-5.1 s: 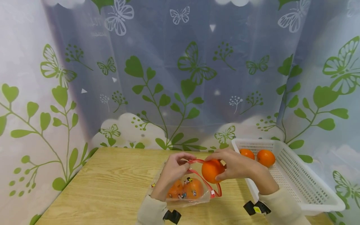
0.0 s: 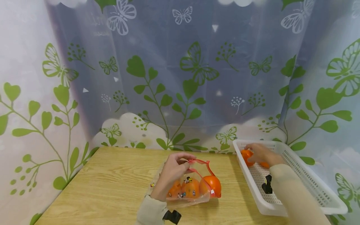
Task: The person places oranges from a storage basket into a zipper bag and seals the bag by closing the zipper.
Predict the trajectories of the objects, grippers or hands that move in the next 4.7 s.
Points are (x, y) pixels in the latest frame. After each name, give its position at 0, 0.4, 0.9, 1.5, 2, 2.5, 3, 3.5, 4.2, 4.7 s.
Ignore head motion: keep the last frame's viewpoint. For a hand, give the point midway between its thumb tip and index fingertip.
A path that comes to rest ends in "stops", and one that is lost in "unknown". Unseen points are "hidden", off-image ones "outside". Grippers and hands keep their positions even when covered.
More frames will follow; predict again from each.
orange: (247, 157) (248, 157) (250, 161) (252, 163) (253, 163) (253, 158) (253, 156) (250, 154) (246, 154) (242, 155)
right hand: (243, 154) (241, 154) (242, 156) (243, 160) (244, 159) (246, 154) (246, 152) (243, 150) (239, 150) (235, 151)

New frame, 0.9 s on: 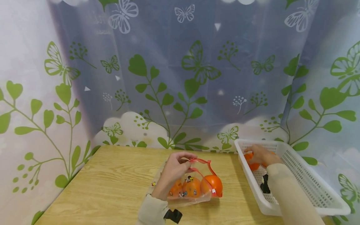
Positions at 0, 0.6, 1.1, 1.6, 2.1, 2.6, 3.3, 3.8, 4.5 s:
orange: (252, 161) (254, 163) (254, 163) (255, 158) (255, 156) (252, 153) (248, 154) (244, 154) (237, 156)
right hand: (244, 155) (245, 160) (246, 159) (247, 154) (247, 152) (245, 150) (241, 150) (237, 151) (230, 152)

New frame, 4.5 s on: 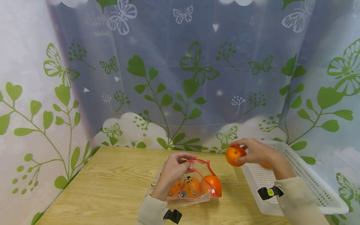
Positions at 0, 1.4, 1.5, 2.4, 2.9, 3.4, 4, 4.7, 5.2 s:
orange: (236, 156) (225, 161) (224, 162) (213, 169) (206, 168) (201, 167) (197, 167) (190, 176) hidden
right hand: (229, 152) (220, 158) (219, 159) (209, 166) (204, 163) (201, 162) (199, 164) (202, 165) (216, 156)

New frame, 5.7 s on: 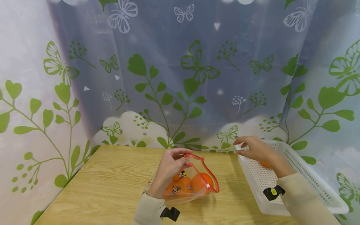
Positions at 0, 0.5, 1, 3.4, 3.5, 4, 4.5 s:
right hand: (231, 148) (243, 150) (250, 151) (261, 158) (261, 159) (260, 161) (258, 158)

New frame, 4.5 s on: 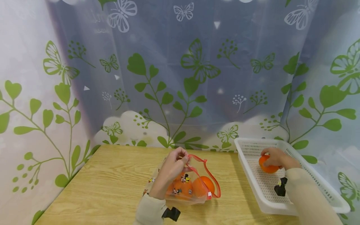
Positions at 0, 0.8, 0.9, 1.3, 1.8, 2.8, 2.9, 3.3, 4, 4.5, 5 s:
orange: (269, 164) (258, 151) (257, 150) (252, 149) (244, 150) (234, 154) (233, 154) (229, 156) (223, 159) (220, 163) (218, 166)
right hand: (259, 157) (250, 148) (249, 147) (243, 146) (237, 147) (228, 151) (227, 152) (223, 154) (218, 156) (215, 160) (214, 162)

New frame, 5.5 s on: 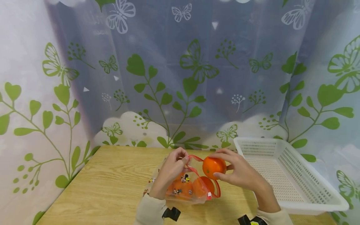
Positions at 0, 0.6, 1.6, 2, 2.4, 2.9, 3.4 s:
orange: (214, 167) (211, 168) (208, 170) (204, 170) (204, 171) (202, 169) (201, 169)
right hand: (209, 163) (206, 165) (203, 166) stops

